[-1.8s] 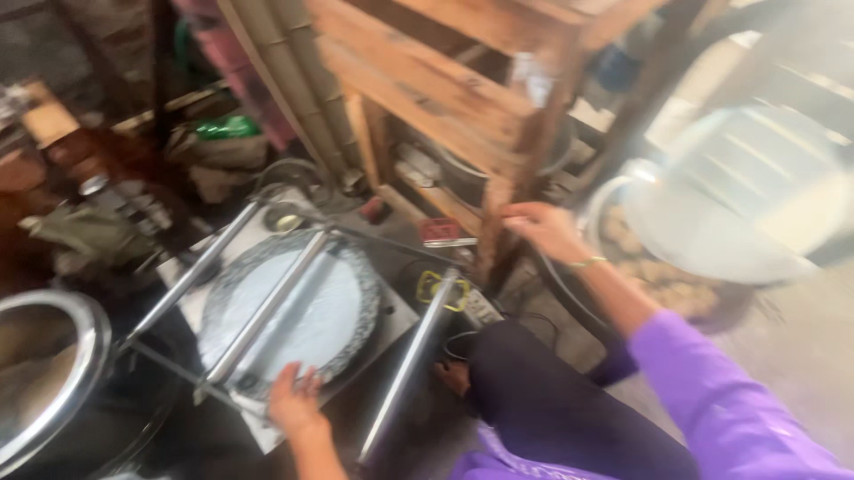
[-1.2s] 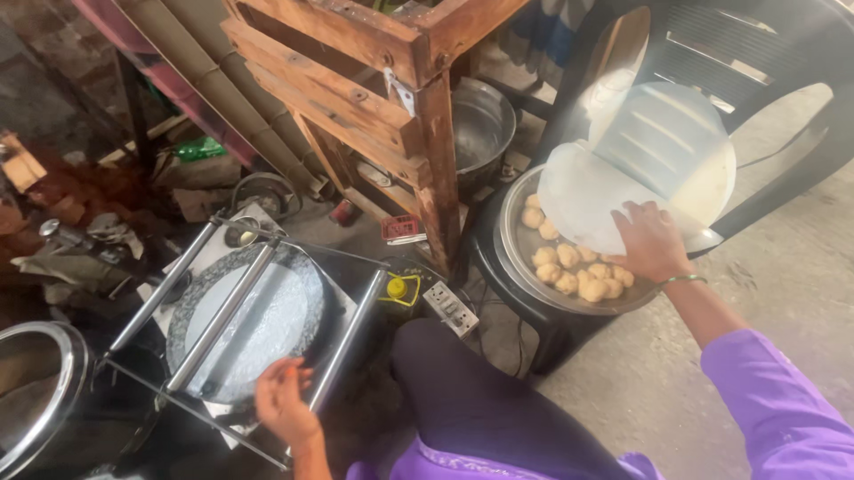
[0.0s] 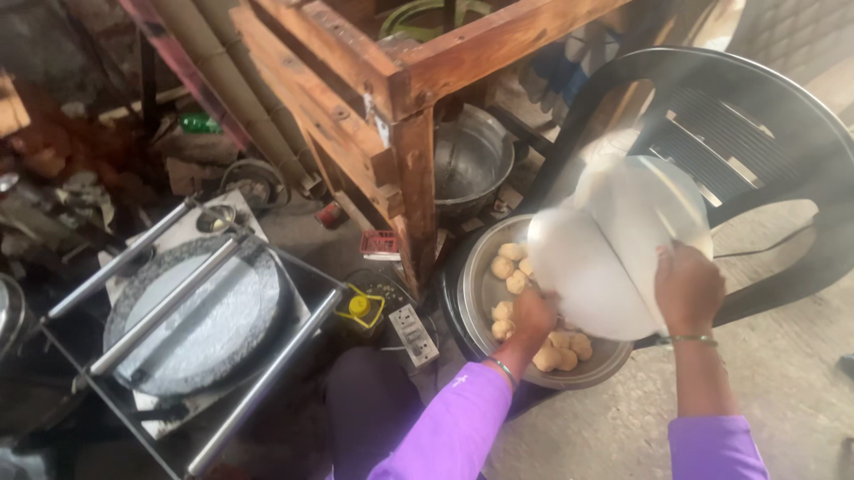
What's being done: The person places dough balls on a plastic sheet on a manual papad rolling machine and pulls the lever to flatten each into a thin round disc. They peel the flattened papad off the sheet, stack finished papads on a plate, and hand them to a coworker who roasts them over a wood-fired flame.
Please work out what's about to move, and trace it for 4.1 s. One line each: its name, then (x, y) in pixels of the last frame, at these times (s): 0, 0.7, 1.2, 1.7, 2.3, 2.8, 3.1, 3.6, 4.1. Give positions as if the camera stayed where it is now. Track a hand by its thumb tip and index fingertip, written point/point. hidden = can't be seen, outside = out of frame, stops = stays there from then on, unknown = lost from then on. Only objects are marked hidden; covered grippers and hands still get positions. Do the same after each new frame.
round translucent plastic sheet: (587, 273) (502, 302) (483, 308) (327, 256) (199, 297) (79, 351) stops
round translucent plastic sheet: (647, 220) (637, 243) (637, 243) (637, 243) (637, 243) hidden hidden hidden hidden
piece of papad dough: hidden hidden (607, 321) (602, 321) (620, 275) (276, 318) (231, 315) (167, 312) (164, 314)
left hand: (552, 291)/(548, 289) (450, 335)/(455, 346) (431, 334)/(435, 335) (280, 333)/(293, 330) (179, 382)/(188, 383) (114, 406)/(116, 404) (113, 410)/(115, 405) (118, 412)/(122, 405) (115, 407)/(121, 400)
right hand: (662, 252)/(674, 246) (477, 348)/(485, 302) (492, 314)/(505, 275) (605, 333)/(604, 309) (613, 268)/(615, 267) (301, 317)/(292, 308) (174, 343)/(174, 301) (167, 348)/(181, 314) (173, 342)/(161, 328)

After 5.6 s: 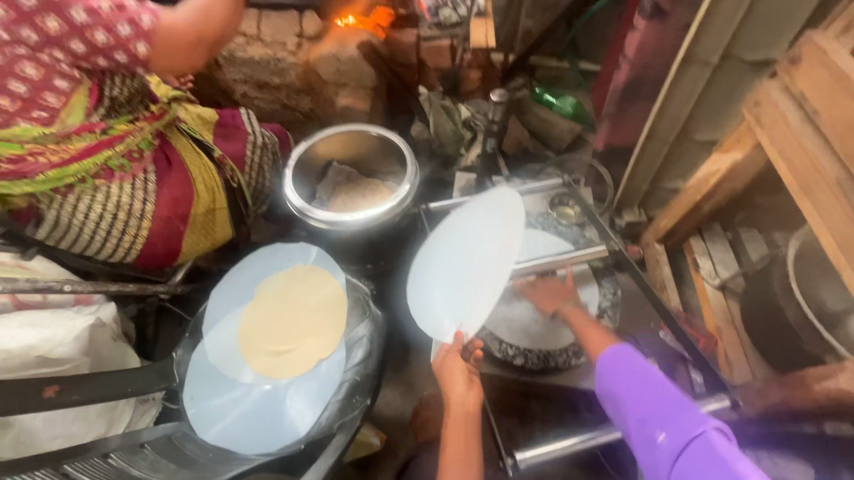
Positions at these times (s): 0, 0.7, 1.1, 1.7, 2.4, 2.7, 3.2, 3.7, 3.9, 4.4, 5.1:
round translucent plastic sheet: (466, 264) (572, 316) (594, 314) (575, 313) (534, 290) (533, 286) (533, 281) (533, 290) stops
left hand: (458, 332)/(461, 326) (501, 341)/(505, 347) (482, 326)/(498, 330) (489, 331)/(500, 329) (494, 340)/(504, 337) (499, 339)/(510, 337) (499, 342)/(512, 341) (576, 399)/(561, 403) (586, 459)/(566, 451) (581, 444)/(575, 436) (597, 454)/(566, 444)
right hand: (513, 297)/(519, 280) (655, 340)/(657, 293) (662, 325)/(661, 324) (630, 333)/(628, 325) (577, 311)/(584, 320) (529, 307)/(528, 283) (492, 305)/(512, 271) (597, 345)/(599, 350) (616, 444)/(622, 462) (483, 410)/(492, 369) outside/(599, 479)

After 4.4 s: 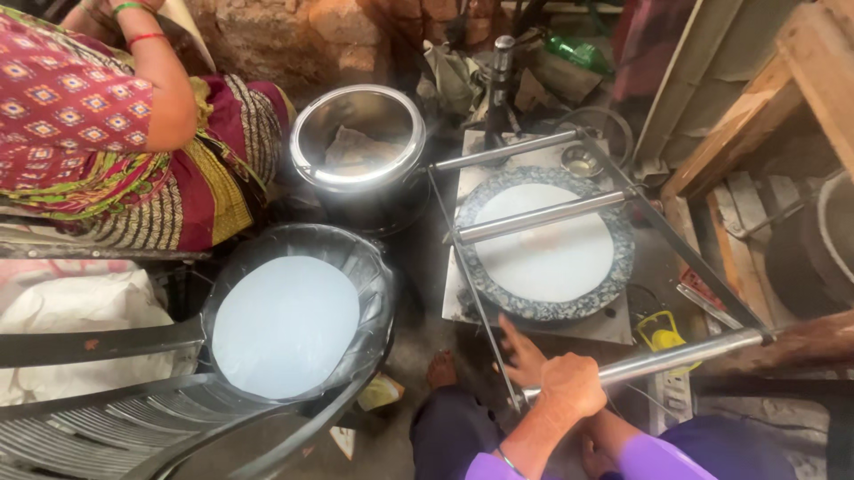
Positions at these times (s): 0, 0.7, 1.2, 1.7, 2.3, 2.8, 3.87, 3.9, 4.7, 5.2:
steel roller frame with handle: (540, 216) (538, 227) stops
dark control lever: hidden hidden (806, 393) (798, 383) (775, 408) (763, 404) (767, 406) (767, 408) (746, 396) (743, 396)
left hand: (588, 390)/(584, 384) (605, 401)/(575, 392) (589, 405)/(559, 396) (587, 408)/(557, 398) (585, 406)/(558, 397) (587, 403)/(560, 395) (583, 403)/(557, 395) (582, 403)/(557, 395) (583, 398)/(555, 394) (578, 390)/(554, 394)
right hand: (494, 362)/(502, 323) (603, 433)/(608, 425) outside (840, 361)/outside (827, 397)/(833, 406) (809, 387)/(816, 401) (810, 395)/(813, 399) (807, 394)/(811, 399) (781, 375)/(792, 383) (786, 375)/(784, 386)

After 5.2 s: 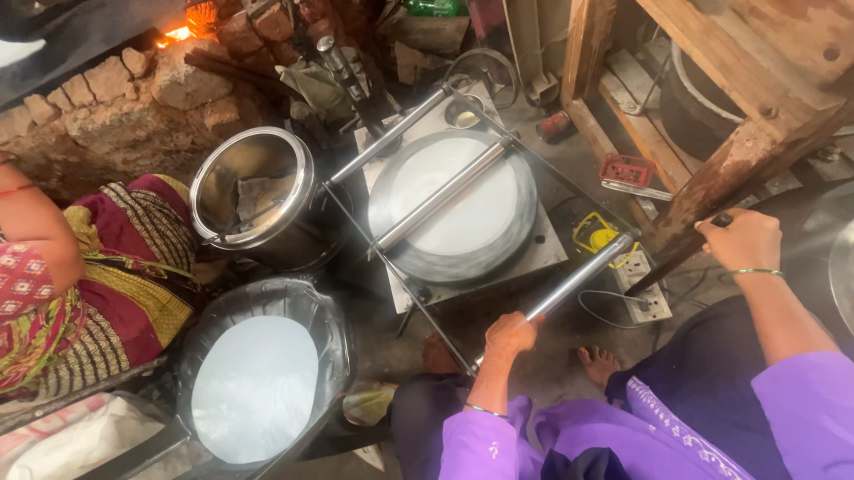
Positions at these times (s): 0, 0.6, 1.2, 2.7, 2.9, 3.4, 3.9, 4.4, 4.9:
left hand: (541, 317)/(527, 329) (533, 328)/(518, 325) (528, 336)/(520, 329) (535, 328)/(518, 324) (532, 330)/(517, 323) (531, 334)/(517, 323) (533, 328)/(516, 323) stops
right hand: (702, 221)/(705, 231) (704, 223)/(708, 229) (707, 220)/(711, 229) (711, 220)/(714, 232) (712, 219)/(715, 231) (715, 221)/(720, 231) (721, 221)/(724, 231) (728, 223)/(730, 229) (730, 222)/(733, 228)

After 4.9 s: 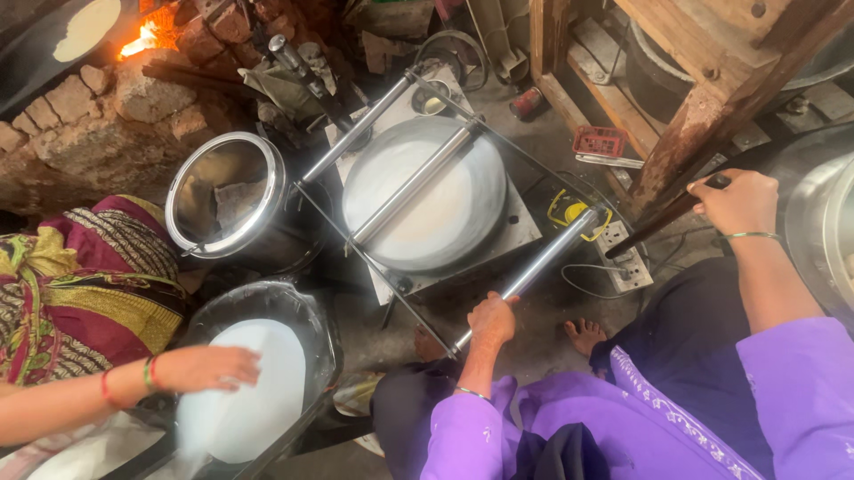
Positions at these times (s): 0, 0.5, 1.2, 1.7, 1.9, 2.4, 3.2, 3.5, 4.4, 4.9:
dark control lever: (660, 219) (670, 222) (675, 224) (685, 200) (686, 193) (683, 188) (678, 199) hidden hidden hidden
right hand: (694, 185)/(698, 190) (700, 189)/(706, 192) (704, 191)/(708, 192) (708, 160)/(718, 160) (704, 160)/(722, 159) (707, 145)/(734, 145) (709, 143)/(753, 131) (643, 181)/(645, 185) (464, 215)/(486, 203) (470, 207)/(494, 197)

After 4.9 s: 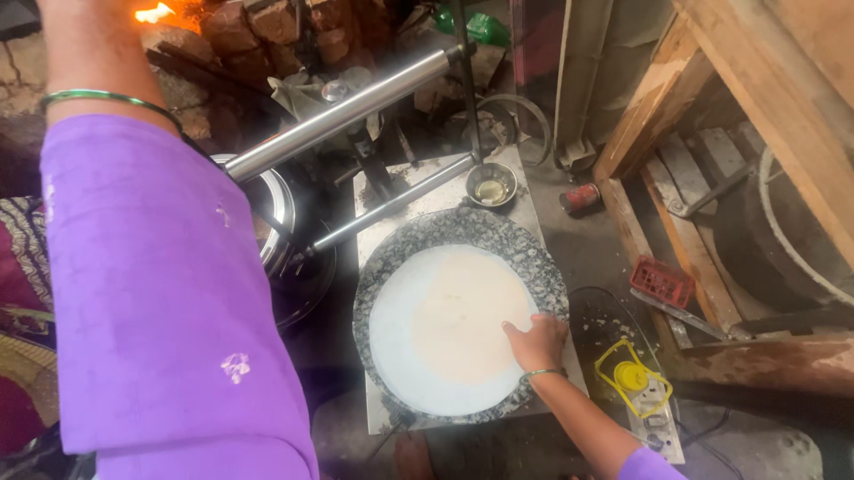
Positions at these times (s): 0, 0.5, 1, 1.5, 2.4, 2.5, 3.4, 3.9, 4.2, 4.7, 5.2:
round translucent plastic sheet: (454, 329) (452, 329) (428, 357) (323, 436) outside outside outside (328, 427) (381, 438) (401, 403) (351, 393)
round translucent plastic sheet: hidden hidden hidden (449, 343) (452, 326) (455, 324) (454, 321) (467, 307) (439, 267) (117, 451) (131, 457)
piece of papad dough: (471, 317) (471, 317) (471, 317) (471, 317) (471, 317) (471, 317) (462, 323) (472, 305) (454, 278) (91, 463) (95, 463)
right hand: (503, 326)/(533, 318) (509, 320)/(530, 310) (477, 334)/(483, 312) (398, 458)/(396, 429) (451, 376)/(450, 346) (450, 384)/(449, 355) (444, 393)/(440, 365) (463, 334)/(461, 325) (480, 280)/(463, 263) (187, 457)/(158, 459) (204, 476)/(175, 471)

